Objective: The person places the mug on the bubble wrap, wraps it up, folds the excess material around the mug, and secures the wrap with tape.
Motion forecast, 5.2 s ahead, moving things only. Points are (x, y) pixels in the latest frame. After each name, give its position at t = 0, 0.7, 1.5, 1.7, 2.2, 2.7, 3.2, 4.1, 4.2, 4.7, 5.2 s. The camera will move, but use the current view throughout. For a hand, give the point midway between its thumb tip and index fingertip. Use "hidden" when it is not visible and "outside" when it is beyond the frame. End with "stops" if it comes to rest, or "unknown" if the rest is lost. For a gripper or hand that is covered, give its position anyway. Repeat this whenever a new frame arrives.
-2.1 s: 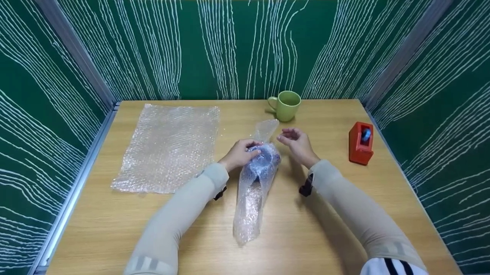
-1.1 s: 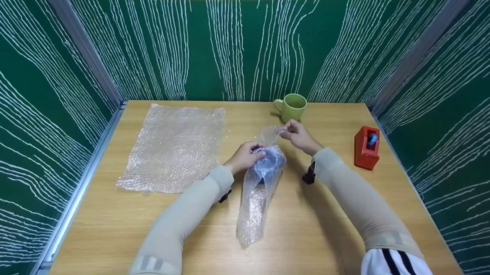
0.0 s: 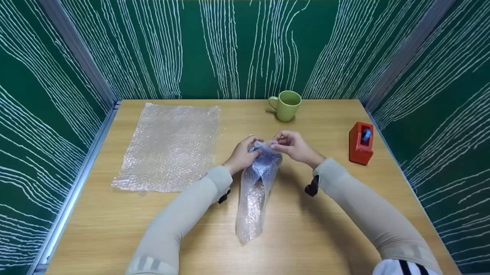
blue mug in bubble wrap: (263, 162) (260, 162) (260, 163) (260, 163) (259, 162) (260, 161) (259, 161) (260, 160) (261, 160) (261, 157) (259, 153)
left hand: (272, 144) (269, 141) (267, 153) (269, 157) (272, 156) (273, 156) (271, 155) (272, 155) (272, 155) (271, 151) (269, 146)
right hand: (282, 144) (279, 157) (278, 165) (277, 164) (275, 169) (276, 163) (276, 159) (276, 154) (276, 152) (276, 145) (278, 151)

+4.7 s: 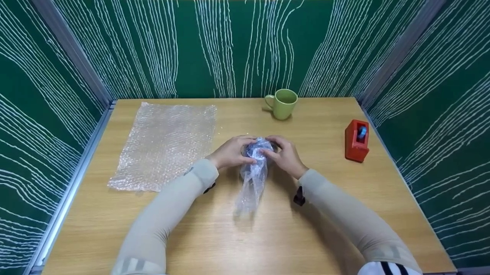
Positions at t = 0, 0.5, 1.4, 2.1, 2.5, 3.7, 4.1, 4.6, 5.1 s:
left hand: (268, 149) (265, 144) (264, 144) (265, 144) (264, 143) (264, 140) (262, 135) (266, 138) (266, 141)
right hand: (272, 143) (274, 149) (262, 182) (266, 173) (270, 162) (270, 142) (272, 139) (275, 134) (272, 133)

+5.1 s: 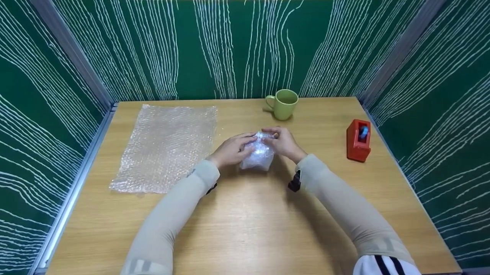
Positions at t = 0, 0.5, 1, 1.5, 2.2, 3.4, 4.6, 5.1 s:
right hand: (273, 133) (272, 139) (272, 146) (274, 150) (272, 152) (279, 146) (338, 131) (357, 133)

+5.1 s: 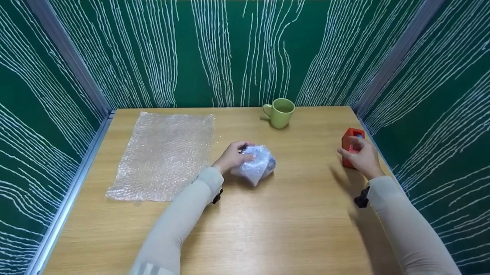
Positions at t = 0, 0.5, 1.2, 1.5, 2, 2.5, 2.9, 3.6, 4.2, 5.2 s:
right hand: (352, 141) (365, 145) stops

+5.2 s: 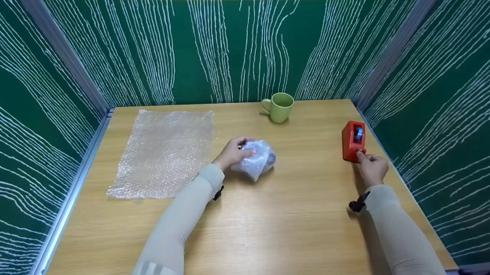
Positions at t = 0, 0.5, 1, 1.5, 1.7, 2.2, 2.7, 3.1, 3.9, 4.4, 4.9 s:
strip of clear tape: (359, 150) (360, 151) (360, 152) (360, 155) (358, 154) (349, 151) (333, 143) (317, 138) (283, 136) (270, 139) (262, 141)
right hand: (368, 154) (368, 153) (369, 154) (369, 156) (366, 155) (355, 148) (340, 143) (324, 142) (295, 141) (282, 144) (275, 146)

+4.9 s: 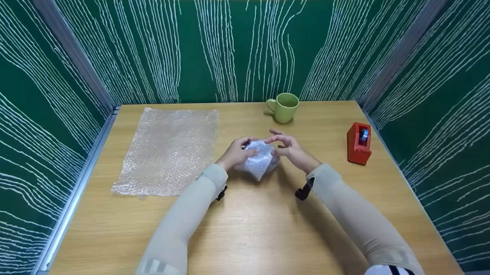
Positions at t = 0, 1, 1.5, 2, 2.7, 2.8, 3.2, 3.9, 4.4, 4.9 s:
left hand: (268, 143) (268, 144) (269, 143) (269, 144) (267, 141) (267, 140) (268, 141) (268, 142) (260, 139) (245, 139)

